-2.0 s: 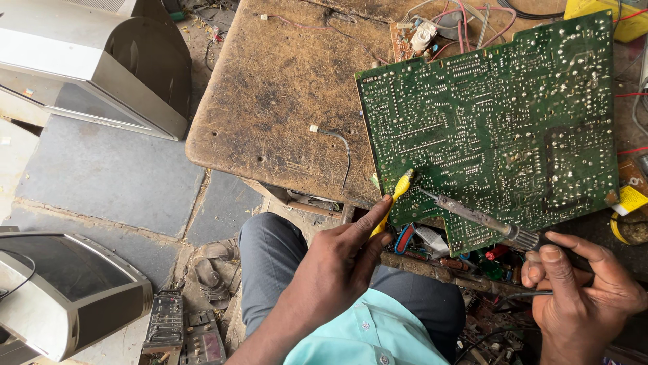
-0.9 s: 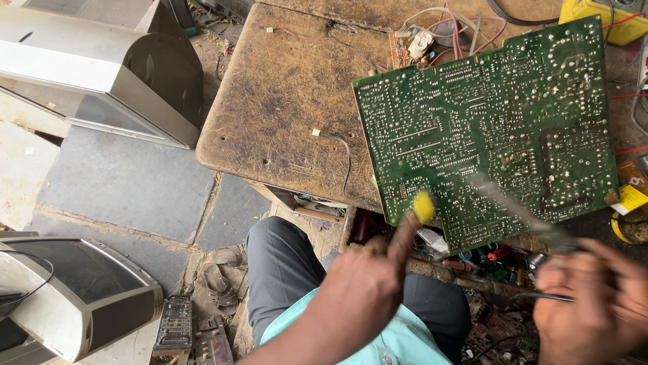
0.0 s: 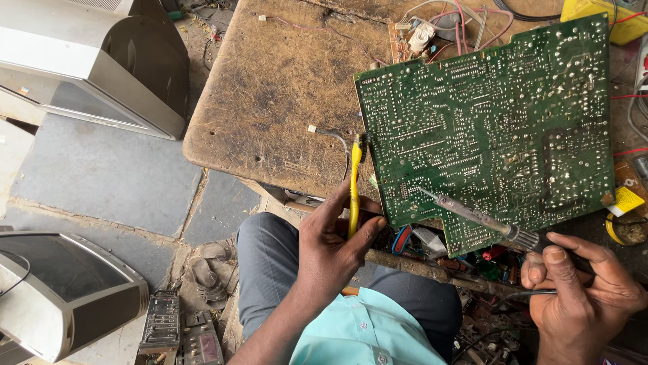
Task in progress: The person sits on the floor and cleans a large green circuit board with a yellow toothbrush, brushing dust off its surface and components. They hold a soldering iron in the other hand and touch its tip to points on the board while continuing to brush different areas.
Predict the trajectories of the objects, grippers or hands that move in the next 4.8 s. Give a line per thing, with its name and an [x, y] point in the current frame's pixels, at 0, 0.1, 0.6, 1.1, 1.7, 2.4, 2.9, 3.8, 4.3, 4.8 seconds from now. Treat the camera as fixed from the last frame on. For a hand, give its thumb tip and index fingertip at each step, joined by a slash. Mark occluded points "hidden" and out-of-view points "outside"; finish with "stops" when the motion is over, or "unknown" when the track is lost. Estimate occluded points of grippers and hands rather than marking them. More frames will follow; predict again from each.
yellow toothbrush: [354, 191] [355, 191] [355, 190] [355, 190] [355, 189] [407, 182] [413, 190] [353, 194] [357, 199] [360, 198]
soldering iron: [509, 232] [509, 232] [508, 228] [511, 225] [514, 219] [498, 223] [500, 227] [510, 234] stops
left hand: [378, 224]/[358, 172] [378, 223]/[358, 172] [381, 221]/[359, 170] [380, 220]/[358, 168] [379, 218]/[359, 168] [401, 249]/[402, 191] [401, 262]/[407, 203] [367, 228]/[350, 180] [383, 233]/[353, 172] [385, 228]/[356, 170]
right hand: [555, 248]/[549, 246] [555, 248]/[549, 246] [553, 246]/[553, 241] [559, 243]/[557, 244] [558, 234]/[560, 232] [532, 238]/[533, 230] [550, 247]/[547, 239] [555, 252]/[550, 247] [550, 249]/[543, 248] [548, 248]/[552, 242]

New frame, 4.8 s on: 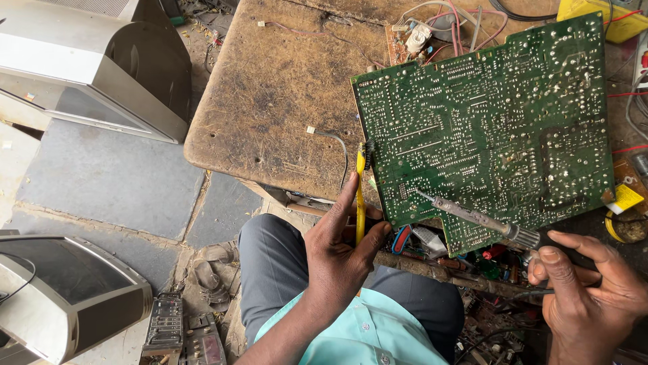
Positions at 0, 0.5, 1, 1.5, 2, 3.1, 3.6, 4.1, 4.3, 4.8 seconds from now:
yellow toothbrush: [360, 199] [361, 199] [361, 202] [405, 187] [420, 192] [361, 201] [362, 198] [361, 197] [360, 197] [380, 196]
soldering iron: [509, 232] [508, 235] [502, 247] [500, 242] [599, 242] [506, 244] [503, 239] [506, 230] [508, 235] [505, 238]
left hand: [385, 228]/[356, 172] [386, 227]/[356, 172] [386, 228]/[357, 174] [403, 245]/[397, 194] [405, 270]/[419, 213] [385, 232]/[361, 180] [386, 228]/[365, 176] [385, 227]/[364, 178] [386, 227]/[363, 177] [392, 235]/[367, 183]
right hand: [549, 246]/[553, 240] [547, 250]/[555, 244] [539, 273]/[553, 259] [538, 259]/[544, 251] [630, 287]/[615, 278] [543, 263]/[539, 261] [540, 259]/[539, 254] [539, 244]/[540, 240] [543, 249]/[543, 246] [540, 257]/[549, 246]

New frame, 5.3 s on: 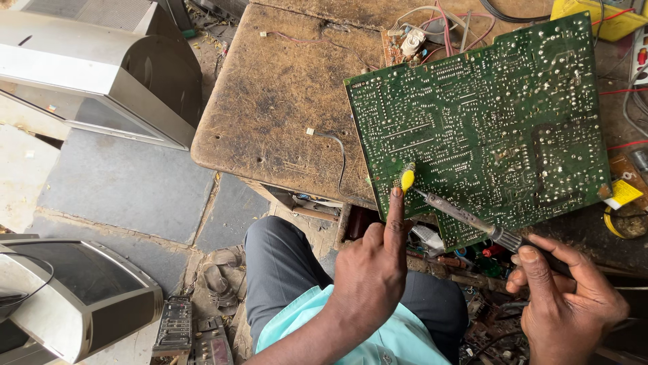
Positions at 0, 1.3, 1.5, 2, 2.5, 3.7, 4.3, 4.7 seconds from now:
yellow toothbrush: [405, 186] [349, 203] [355, 202] [357, 198] [385, 181] [399, 223] [357, 198] [358, 195]
soldering iron: [495, 233] [501, 239] [501, 239] [501, 237] [499, 231] [511, 238] [499, 238] [505, 228]
left hand: [390, 252]/[389, 192] [372, 228]/[358, 191] [378, 227]/[363, 187] [377, 227]/[362, 185] [393, 233]/[374, 184] [398, 265]/[400, 229] [380, 225]/[361, 181] [382, 221]/[363, 178]
right hand: [527, 247]/[532, 240] [537, 256]/[534, 255] [537, 255]/[533, 256] [536, 252]/[531, 251] [530, 246]/[531, 240] [553, 259]/[548, 258] [538, 254]/[530, 255] [547, 245]/[549, 237]

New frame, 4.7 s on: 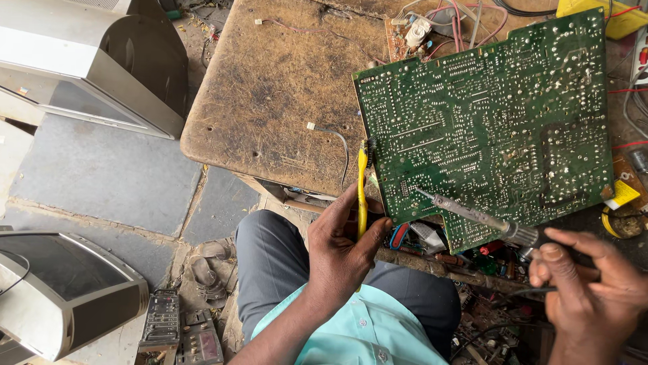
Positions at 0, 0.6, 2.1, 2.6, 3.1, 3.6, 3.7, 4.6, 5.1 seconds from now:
yellow toothbrush: [362, 196] [364, 195] [424, 202] [453, 276] [361, 204] [367, 197] [367, 195] [406, 185] [404, 181]
soldering iron: [509, 229] [516, 220] [540, 227] [546, 230] [505, 240] [501, 242] [499, 243] [490, 242] [571, 242]
left hand: [388, 223]/[367, 178] [390, 223]/[372, 179] [412, 270]/[427, 218] [410, 303]/[425, 283] [383, 234]/[360, 180] [387, 230]/[369, 178] [386, 230]/[369, 178] [406, 241]/[398, 189] [399, 267]/[413, 233]
right hand: [551, 247]/[554, 239] [554, 234]/[563, 226] [592, 265]/[594, 255] [589, 262]/[592, 259] [542, 257]/[538, 256] [535, 259]/[532, 257] [529, 261]/[529, 258] [516, 261]/[519, 256] [602, 278]/[594, 277]

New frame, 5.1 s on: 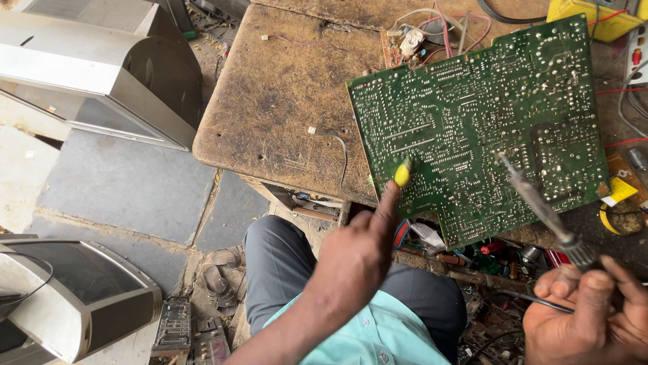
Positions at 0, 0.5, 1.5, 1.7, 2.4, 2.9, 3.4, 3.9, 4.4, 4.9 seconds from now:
yellow toothbrush: [400, 180] [376, 210] [366, 189] [369, 189] [400, 179] [415, 192] [448, 252] [353, 196] [355, 194] [366, 190]
soldering iron: [565, 238] [507, 234] [508, 219] [509, 212] [497, 220] [534, 221] [542, 225] [503, 232] stops
left hand: [396, 264]/[409, 230] [383, 250]/[382, 203] [386, 220]/[376, 183] [387, 219]/[378, 185] [398, 233]/[389, 182] [411, 262]/[422, 209] [408, 281]/[433, 246] [369, 218]/[356, 180] [369, 217]/[357, 179] [378, 218]/[364, 176]
right hand: [596, 273]/[588, 272] [543, 254]/[541, 251] [544, 232]/[549, 220] [549, 225]/[552, 215] [531, 234]/[535, 225] [584, 251]/[577, 246] [585, 256]/[584, 250] [541, 248]/[538, 246] [543, 247]/[539, 245] [530, 249]/[532, 245]

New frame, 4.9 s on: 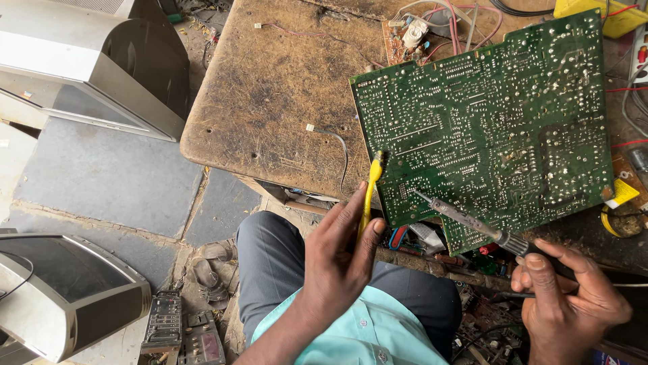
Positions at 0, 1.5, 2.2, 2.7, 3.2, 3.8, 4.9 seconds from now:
yellow toothbrush: [369, 196] [365, 203] [372, 200] [375, 201] [393, 196] [407, 184] [366, 199]
soldering iron: [501, 238] [507, 238] [506, 238] [506, 236] [504, 231] [581, 236] [505, 236]
left hand: [381, 224]/[367, 181] [368, 237]/[367, 196] [372, 232]/[374, 194] [376, 232]/[379, 194] [396, 240]/[386, 190] [408, 258]/[420, 213] [371, 232]/[364, 188]
right hand: [532, 254]/[534, 250] [545, 252]/[541, 250] [547, 253]/[543, 252] [545, 251]/[543, 250] [543, 245]/[545, 238] [622, 267]/[611, 269] [542, 251]/[542, 247]

